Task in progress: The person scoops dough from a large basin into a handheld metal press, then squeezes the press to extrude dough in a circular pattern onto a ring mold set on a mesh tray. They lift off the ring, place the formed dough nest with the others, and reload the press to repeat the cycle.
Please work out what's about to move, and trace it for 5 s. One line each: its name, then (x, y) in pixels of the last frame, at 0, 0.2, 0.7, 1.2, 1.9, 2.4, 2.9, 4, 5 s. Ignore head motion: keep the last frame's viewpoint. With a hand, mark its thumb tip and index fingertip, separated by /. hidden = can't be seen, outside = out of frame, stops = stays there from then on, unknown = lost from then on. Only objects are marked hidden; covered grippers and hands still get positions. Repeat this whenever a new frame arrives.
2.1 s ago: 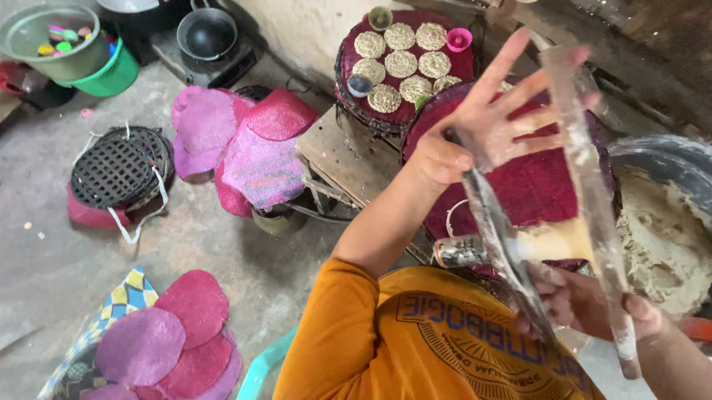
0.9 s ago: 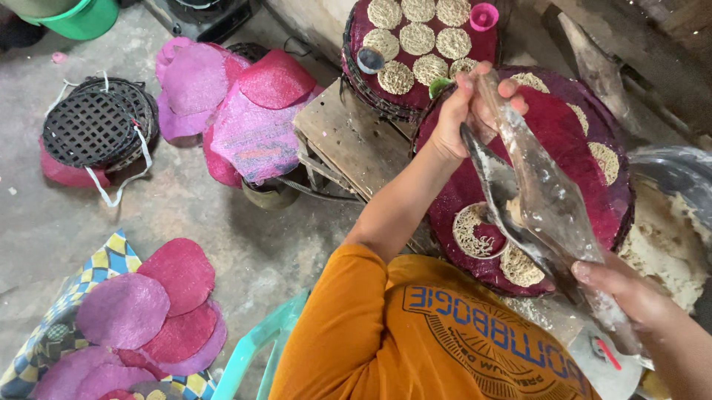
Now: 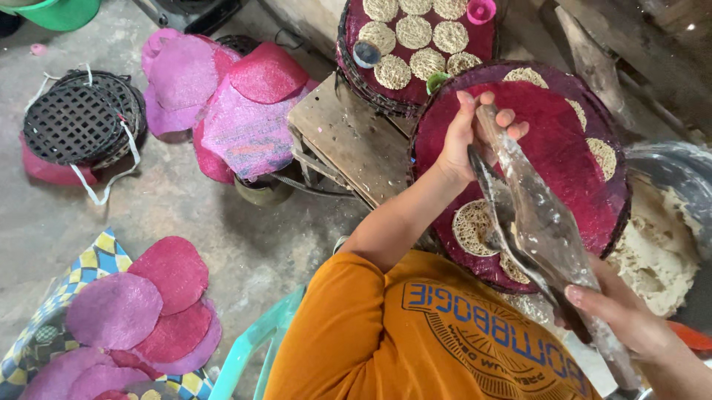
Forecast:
dough press barrel half with handles: (504, 222) (540, 230) (419, 185) (378, 236) (389, 234) (396, 231) (392, 239) (392, 236) (390, 231)
wooden press plunger with handles: (545, 222) (590, 220) (396, 187) (332, 196) (342, 195) (351, 191) (347, 198) stops
white ring mold: (479, 228) (479, 228) (479, 228) (479, 228) (479, 228) (479, 228) (479, 228) (478, 227) (449, 185)
left hand: (461, 87)/(492, 100) (460, 101)/(526, 88) (413, 183)/(419, 168) (362, 179)/(383, 161) (374, 187)/(394, 163) (386, 180)/(407, 156) (385, 178)/(407, 164) (384, 189)/(401, 175) (381, 201)/(397, 172)
right hand: (572, 291)/(565, 261) (617, 291)/(582, 268) (501, 226)/(493, 205) (485, 225)/(480, 210) (541, 231)/(539, 219) (638, 261)/(648, 250) (488, 251)/(490, 208) (507, 222)/(519, 222) (473, 179)/(482, 177)

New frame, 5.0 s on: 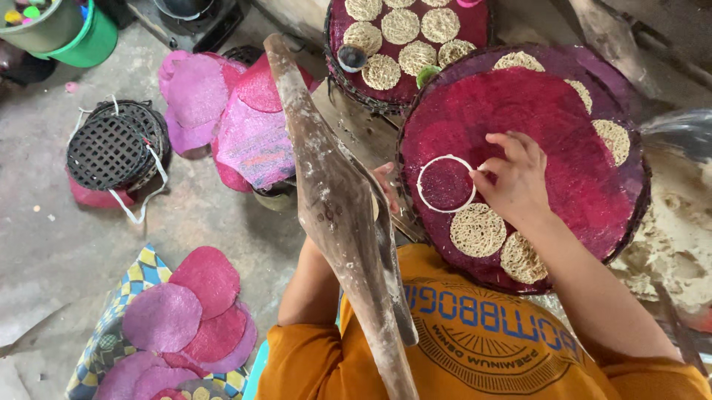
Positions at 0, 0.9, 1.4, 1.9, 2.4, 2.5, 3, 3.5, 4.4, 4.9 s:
dough press barrel half with handles: (385, 239) (485, 177) (453, 174) (470, 178) (468, 144) (491, 122) (669, 217) (585, 243) (523, 200) (390, 212)
wooden press plunger with handles: (337, 209) (522, 151) (477, 155) (499, 168) (500, 130) (530, 109) outside outside (669, 247) (524, 261)
wooden dough spatula: (679, 322) (679, 322) (679, 322) (679, 322) (679, 322) (679, 322) (679, 322) (679, 322) (708, 280) (683, 283)
left hand: (371, 211)/(388, 178) (386, 26)/(449, 1) (353, 35)/(399, 11) (385, 56)/(426, 50) (356, 25)/(431, 18) (470, 149)/(489, 84) (621, 229)/(632, 205) (577, 251)/(637, 211) (538, 234)/(564, 181) (410, 263)/(428, 253)
right hand: (471, 175)/(481, 173) (570, 188)/(552, 201) (525, 187)/(511, 211) (551, 203)/(544, 212) (536, 185)/(516, 198) (561, 181)/(530, 194) (690, 237)/outside outside (695, 294)/(695, 293) (640, 235)/(636, 222)

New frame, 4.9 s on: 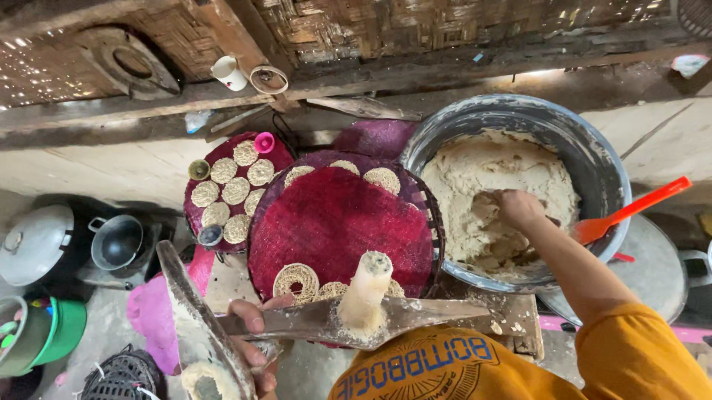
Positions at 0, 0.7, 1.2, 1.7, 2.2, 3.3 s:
dough press barrel half with handles: (208, 367) (385, 265) (480, 240) (459, 207) (485, 227) (471, 214)
wooden press plunger with handles: (362, 317) (445, 287) (468, 264) (489, 245) hidden (495, 273)
wooden dough spatula: (545, 220) (586, 199) (581, 200) (586, 191) (550, 225) (571, 205)
left hand: (263, 388)/(260, 375) (411, 276)/(407, 246) (476, 237)/(478, 211) (453, 202)/(446, 190) (469, 236)/(466, 220) (463, 216)/(460, 198)
right hand: (498, 204)/(492, 195) (608, 219)/(593, 204) (628, 212)/(598, 162) (658, 206)/(653, 164) (568, 241)/(541, 209) (560, 225)/(592, 219)

